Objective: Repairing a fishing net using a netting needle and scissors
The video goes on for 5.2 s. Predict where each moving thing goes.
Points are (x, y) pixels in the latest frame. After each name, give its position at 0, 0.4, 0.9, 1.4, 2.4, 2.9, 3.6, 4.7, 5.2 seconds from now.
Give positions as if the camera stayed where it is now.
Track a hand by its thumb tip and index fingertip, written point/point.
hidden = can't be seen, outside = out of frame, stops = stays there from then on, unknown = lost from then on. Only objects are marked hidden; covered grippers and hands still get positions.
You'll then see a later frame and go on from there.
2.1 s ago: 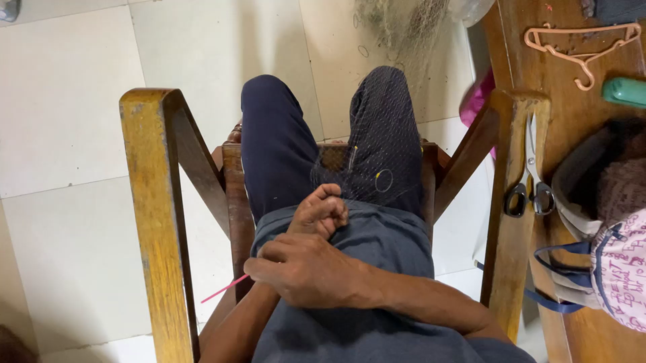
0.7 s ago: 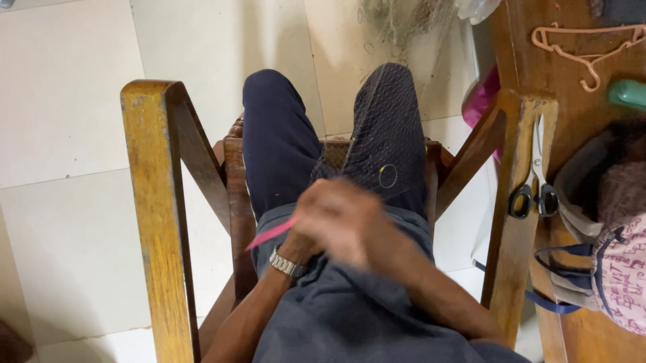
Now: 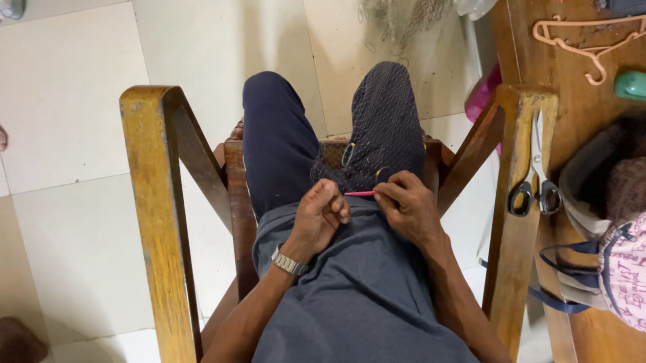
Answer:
pink netting needle: (363, 194) (365, 197) (342, 192) (302, 257) (300, 244) (316, 214) (271, 188) (296, 208) (307, 221)
black-handled scissors: (535, 169) (535, 169) (535, 169) (535, 169) (535, 169) (535, 169) (540, 174) (378, 215) (363, 192)
fishing net with metal rings: (382, 136) (382, 136) (384, 131) (383, 133) (394, 129) (421, 116) (400, 123) (371, 122) (362, 121)
left hand: (333, 184)/(335, 192) (333, 184)/(336, 192) (338, 188)/(339, 193) (336, 192)/(339, 201) (333, 175)/(335, 182) (341, 228)/(336, 175) (295, 183)/(302, 175) (312, 206)/(324, 201) (321, 221)/(333, 216)
right hand: (376, 194)/(376, 192) (376, 197)/(375, 195) (356, 198)/(350, 185) (314, 235)/(311, 246) (321, 236)/(309, 236) (331, 215)/(325, 225) (535, 213)/(559, 182) (396, 224)/(370, 231) (383, 203)/(356, 211)

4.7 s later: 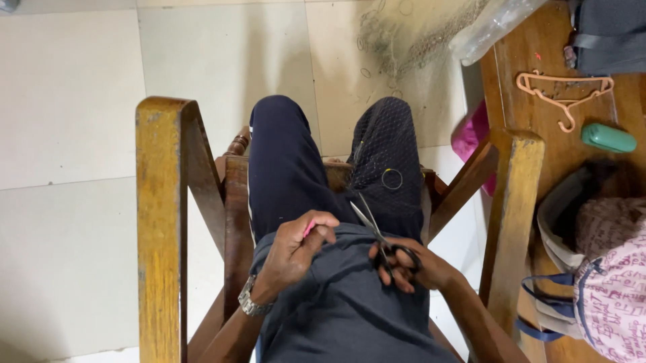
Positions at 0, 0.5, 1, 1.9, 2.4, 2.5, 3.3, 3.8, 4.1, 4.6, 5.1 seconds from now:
pink netting needle: (308, 229) (318, 243) (323, 243) (323, 244) (320, 243) (312, 240) (373, 170) (362, 196) (376, 210) (234, 212) (283, 140)
black-handled scissors: (381, 239) (368, 216) (368, 213) (366, 216) (370, 221) (389, 220) (527, 217) (532, 216) (541, 222) stops
fishing net with metal rings: (386, 151) (378, 150) (379, 148) (378, 150) (382, 149) (382, 149) (386, 147) (395, 146) (396, 147) (411, 146) (419, 148)
left hand: (324, 228)/(336, 224) (333, 243)/(344, 239) (334, 245)/(347, 241) (336, 244)/(349, 243) (332, 245)/(346, 244) (326, 241)/(339, 240) (367, 178)/(364, 179) (356, 198)/(362, 194) (375, 203)/(376, 205) (247, 172)/(259, 179) (288, 138)/(294, 147)
right hand: (400, 249)/(371, 254) (389, 228)/(359, 234) (388, 226)/(360, 230) (384, 228)/(359, 231) (383, 241)/(363, 236) (391, 248)/(379, 237) (509, 242)/(535, 222) (522, 241)/(537, 226) (377, 200)/(402, 173) (498, 157)/(497, 165) (483, 211)/(485, 213)

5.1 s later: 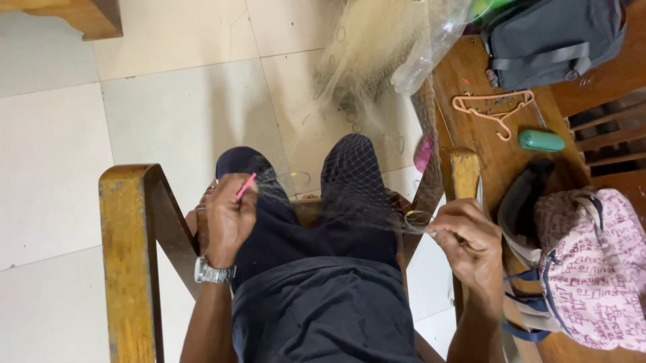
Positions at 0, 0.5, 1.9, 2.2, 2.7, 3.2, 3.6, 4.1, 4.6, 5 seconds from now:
pink netting needle: (243, 189) (241, 230) (189, 231) (223, 202) (240, 199) (232, 194) (221, 195) (253, 214) (265, 216) (263, 214)
fishing net with metal rings: (353, 182) (347, 189) (331, 179) (337, 169) (336, 184) (338, 185) (341, 188) (343, 192) (352, 192) (353, 189)
left hand: (248, 187)/(255, 194) (262, 227)/(264, 231) (199, 211)/(216, 222) (216, 182)/(228, 186) (243, 178)/(251, 184) (235, 178)/(241, 182) (223, 175)/(230, 182) (257, 199)/(264, 207) (272, 200)/(276, 205) (273, 201)/(276, 205)
right hand: (425, 226)/(425, 228) (427, 252)/(422, 254) (352, 150)/(347, 150) (422, 180)/(411, 188) (428, 245)/(415, 235) (385, 256)/(388, 260) (381, 244)/(385, 246) (409, 236)/(405, 238) (410, 236)/(404, 236) (387, 237)/(383, 234)

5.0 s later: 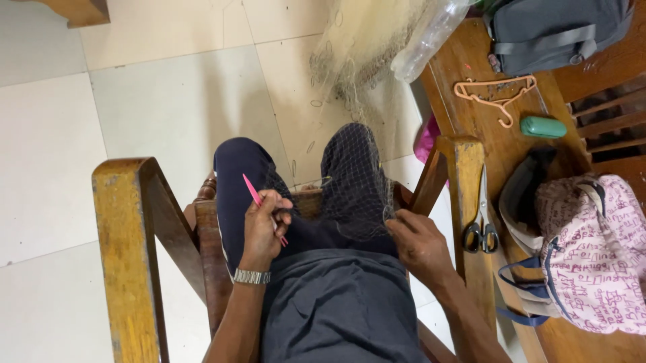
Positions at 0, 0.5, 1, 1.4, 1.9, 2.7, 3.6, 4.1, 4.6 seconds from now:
pink netting needle: (262, 207) (249, 216) (242, 227) (267, 228) (379, 255) (329, 195) (210, 226) (256, 241) (358, 248)
fishing net with metal rings: (355, 179) (352, 178) (355, 177) (350, 172) (344, 173) (398, 170) (327, 170) (348, 179) (352, 177)
left hand: (272, 193)/(276, 198) (261, 201)/(268, 207) (258, 211)/(263, 222) (298, 226)/(309, 217) (393, 259)/(382, 269) (348, 178)/(355, 185) (214, 206)/(219, 209) (272, 230)/(273, 232) (380, 257)/(378, 254)
right hand: (390, 227)/(386, 224) (400, 222)/(402, 218) (399, 222)/(396, 216) (389, 206)/(402, 183) (393, 216)/(383, 222) (506, 259)/(491, 266) (415, 197)/(411, 195) (415, 193)/(413, 193) (363, 237)/(352, 231)

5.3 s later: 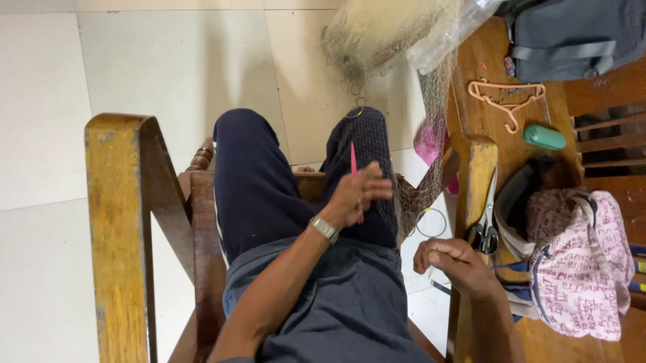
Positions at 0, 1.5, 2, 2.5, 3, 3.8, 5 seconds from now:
pink netting needle: (355, 178) (266, 213) (269, 198) (279, 196) (275, 188) (277, 201) (227, 173)
fishing net with metal rings: (394, 161) (343, 157) (359, 154) (349, 156) (350, 160) (344, 164) (330, 155)
left hand: (376, 165)/(382, 174) (278, 198)/(283, 204) (274, 180)/(282, 186) (284, 179)/(291, 185) (281, 171)/(290, 176) (285, 183)/(293, 187) (233, 150)/(241, 154)
right hand: (428, 255)/(423, 269) (381, 197)/(377, 187) (393, 191)/(388, 185) (390, 203)/(387, 198) (400, 177)/(394, 174) (380, 214)/(390, 203) (322, 213)/(317, 210)

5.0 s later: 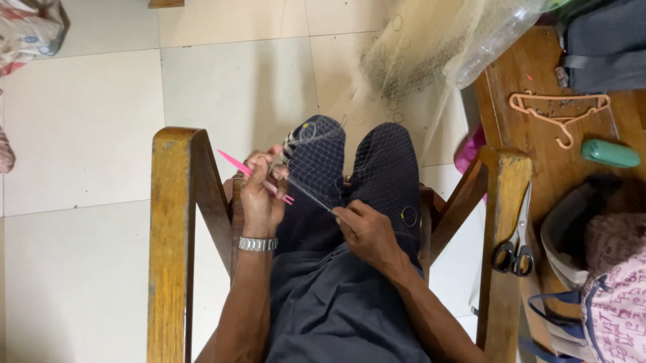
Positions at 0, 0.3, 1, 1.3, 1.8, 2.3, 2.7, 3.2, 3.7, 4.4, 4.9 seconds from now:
pink netting needle: (254, 176) (259, 176) (282, 187) (273, 178) (259, 190) (252, 189) (245, 196) (246, 207) (259, 207) (255, 222) (255, 222)
black-handled scissors: (519, 235) (519, 235) (519, 235) (519, 235) (519, 235) (519, 235) (519, 235) (519, 235) (520, 240) (524, 243) (496, 227)
fishing net with metal rings: (358, 166) (367, 170) (361, 169) (362, 171) (366, 167) (367, 170) (366, 167) (366, 167) (366, 167) (366, 167) (371, 169)
left hand: (260, 157)/(268, 160) (265, 157)/(270, 167) (295, 196)/(294, 200) (292, 190)/(287, 184) (272, 192)/(275, 202) (264, 193)/(263, 187) (259, 192)/(269, 187) (248, 227)/(247, 213) (260, 222)/(250, 211) (348, 202)/(346, 180) (347, 177)/(342, 171)
right hand: (339, 218)/(334, 214) (343, 218)/(337, 214) (341, 226)/(334, 223) (337, 227)/(331, 219) (345, 219)/(338, 207) (381, 220)/(376, 213) (398, 236)/(392, 230) (567, 264)/(569, 251) (514, 266)/(533, 240) (520, 266)/(526, 249) (472, 261)/(474, 222)

